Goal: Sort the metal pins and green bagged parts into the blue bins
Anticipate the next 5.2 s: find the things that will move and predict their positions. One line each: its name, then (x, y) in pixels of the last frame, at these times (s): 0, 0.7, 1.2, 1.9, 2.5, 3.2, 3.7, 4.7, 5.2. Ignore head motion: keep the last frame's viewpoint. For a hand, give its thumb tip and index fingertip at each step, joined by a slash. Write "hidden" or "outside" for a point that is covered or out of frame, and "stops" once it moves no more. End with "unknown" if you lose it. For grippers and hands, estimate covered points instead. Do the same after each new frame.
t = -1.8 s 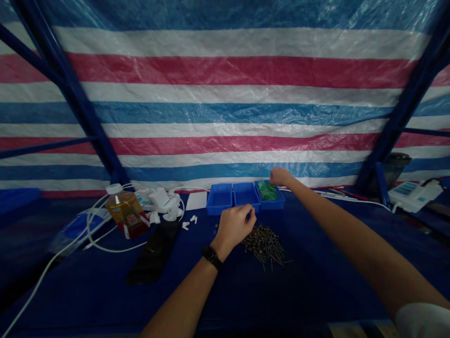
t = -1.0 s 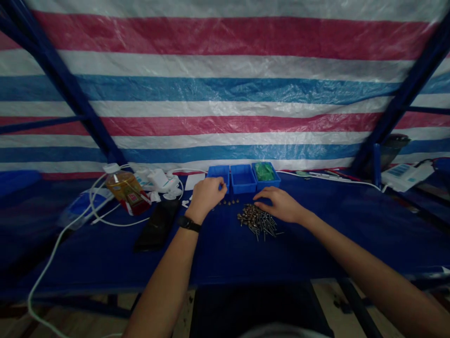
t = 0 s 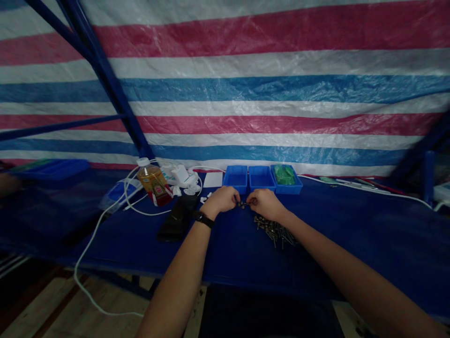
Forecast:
small metal cap: (247, 202) (261, 183) (260, 177) hidden hidden hidden hidden hidden hidden
small metal cap: (238, 202) (256, 183) hidden hidden hidden hidden hidden hidden hidden
small metal cap: hidden hidden hidden (239, 208) (239, 208) (239, 208) (239, 208) (238, 163) hidden
left hand: (231, 204)/(240, 204) (261, 181)/(258, 191) (250, 174)/(251, 184) (224, 177)/(225, 179) (225, 178)/(226, 181) (227, 181)/(227, 183) (230, 183)/(230, 184) (224, 175)/(224, 177) (219, 173)/(219, 175)
right hand: (254, 205)/(246, 205) (262, 187)/(262, 181) (265, 177)/(263, 178) (251, 202)/(246, 204) (243, 207)/(237, 202) (243, 174)/(239, 172) (242, 182)/(237, 181) (239, 169)/(233, 165) (244, 120)/(244, 119)

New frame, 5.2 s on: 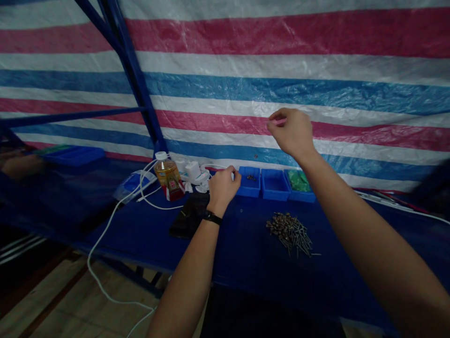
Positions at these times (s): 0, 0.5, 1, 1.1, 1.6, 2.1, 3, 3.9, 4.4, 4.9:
small metal cap: hidden hidden (275, 209) (274, 209) (264, 174) hidden hidden hidden hidden hidden
small metal cap: hidden hidden (286, 207) (287, 203) (293, 195) (296, 191) hidden hidden hidden hidden
left hand: (236, 172)/(235, 175) (278, 214)/(280, 214) (275, 213)/(278, 214) (276, 212)/(278, 214) (264, 175)/(264, 174) (259, 154)/(256, 156) (233, 168)/(232, 175) (271, 212)/(273, 212) (266, 216)/(270, 216) (246, 167)/(245, 171)
right hand: (271, 120)/(270, 119) (285, 215)/(277, 210) (287, 208)/(283, 207) (287, 204)/(284, 203) (292, 195)/(291, 192) (296, 190)/(296, 188) unknown

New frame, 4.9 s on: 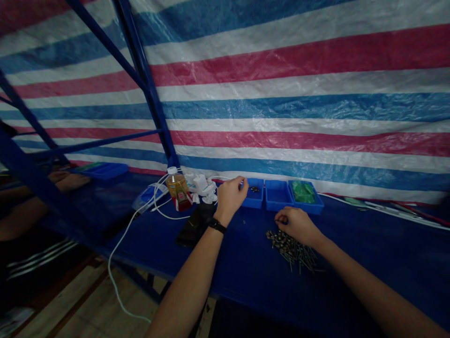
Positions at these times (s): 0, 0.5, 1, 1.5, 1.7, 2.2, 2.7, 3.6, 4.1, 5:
thin metal pin: hidden hidden hidden (308, 240) (307, 242) (301, 220) (296, 215) hidden hidden hidden
left hand: (246, 179)/(247, 182) (247, 184)/(245, 191) (275, 219)/(270, 218) (274, 212)/(271, 215) (274, 211)/(272, 214) (295, 226)/(293, 219) (293, 218)/(292, 220) (266, 202)/(265, 204) (258, 197)/(256, 201) (256, 197)/(255, 199)
right hand: (280, 219)/(275, 220) (270, 149)/(269, 141) (305, 231)/(295, 221) (310, 249)/(308, 238) (308, 247)/(307, 244) (302, 224)/(300, 220) (298, 218)/(298, 215) (317, 247)/(314, 247) (298, 184)/(298, 181) (312, 223)/(303, 217)

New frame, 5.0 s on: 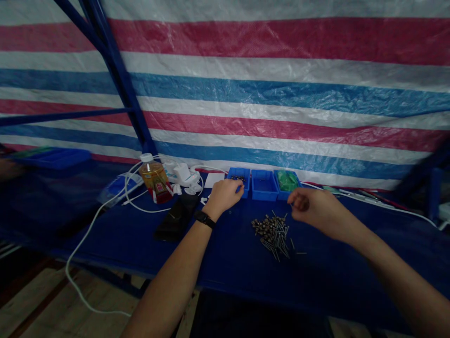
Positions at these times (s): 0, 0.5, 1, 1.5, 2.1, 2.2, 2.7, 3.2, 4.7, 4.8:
metal pin with caps: hidden hidden hidden hidden (276, 212) (277, 210) (279, 203) (285, 204) (290, 195) (291, 196)
left hand: (241, 187)/(240, 190) (248, 199)/(251, 199) (256, 205)/(262, 204) (251, 199)/(256, 198) (259, 227)/(265, 223) (259, 224)/(264, 223) (277, 206)/(276, 204) (282, 209)/(280, 203) (246, 139)/(243, 136) (240, 122)/(236, 118)
right hand: (296, 211)/(288, 206) (296, 217)/(283, 212) (300, 225)/(293, 224) (286, 189)/(281, 182) (281, 218)/(275, 213) (281, 216)/(276, 211) (283, 206)/(283, 198) (288, 206)/(289, 203) (295, 189)/(290, 193) (296, 190)/(289, 194)

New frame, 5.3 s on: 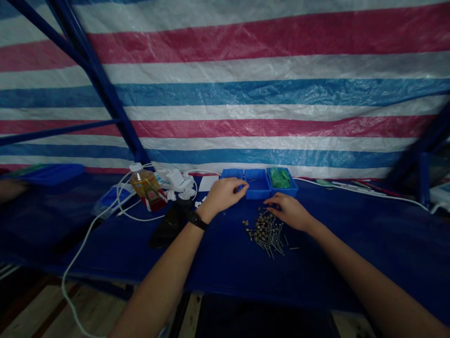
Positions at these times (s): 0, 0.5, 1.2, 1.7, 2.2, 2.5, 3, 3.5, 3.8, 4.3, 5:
small metal cap: (245, 223) (245, 223) (245, 223) (245, 223) (242, 221) (243, 219) (243, 188) hidden hidden hidden hidden
small metal cap: hidden hidden (243, 217) (243, 217) (243, 217) (243, 217) (243, 217) (248, 214) (239, 189) hidden hidden
left hand: (248, 190)/(250, 188) (260, 209)/(264, 209) (213, 170)/(215, 162) (242, 217)/(243, 208) (241, 225)/(243, 222) (240, 223)/(244, 220) (241, 191)/(244, 188) (246, 220)/(251, 219) (237, 191)/(241, 190) (262, 211)/(262, 207) (333, 304)/(359, 303)
right hand: (269, 207)/(262, 204) (273, 207)/(270, 205) (265, 167)/(265, 164) (272, 188)/(270, 189) (280, 188)/(277, 191) (278, 190)/(276, 193) (280, 189)/(277, 192) (278, 190)/(276, 193) (276, 194)/(274, 198) (276, 223)/(269, 215) (277, 221)/(268, 212)

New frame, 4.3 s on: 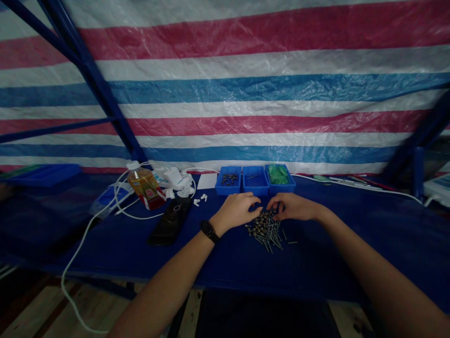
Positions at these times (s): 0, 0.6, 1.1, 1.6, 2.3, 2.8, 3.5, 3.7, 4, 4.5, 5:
thin metal pin: hidden (269, 209) (268, 206) (267, 200) (264, 192) (270, 195) (277, 198) (269, 186) (268, 178) hidden hidden
left hand: (260, 208)/(260, 204) (329, 295)/(354, 294) outside/(410, 321) (297, 214)/(306, 208) (259, 195)/(263, 194) (227, 165)/(231, 160) (222, 149)/(223, 144) (231, 167)/(234, 167) (259, 197)/(253, 206) (252, 193)/(247, 201) (256, 197)/(251, 203)
right hand: (274, 219)/(267, 212) (275, 217)/(266, 209) (279, 215)/(267, 207) (272, 202)/(271, 201) (271, 191)/(265, 189) (280, 199)/(279, 199) (279, 200)/(275, 197) (271, 193)/(267, 188) (266, 176)/(268, 176) (283, 219)/(281, 213) (270, 230)/(268, 229)

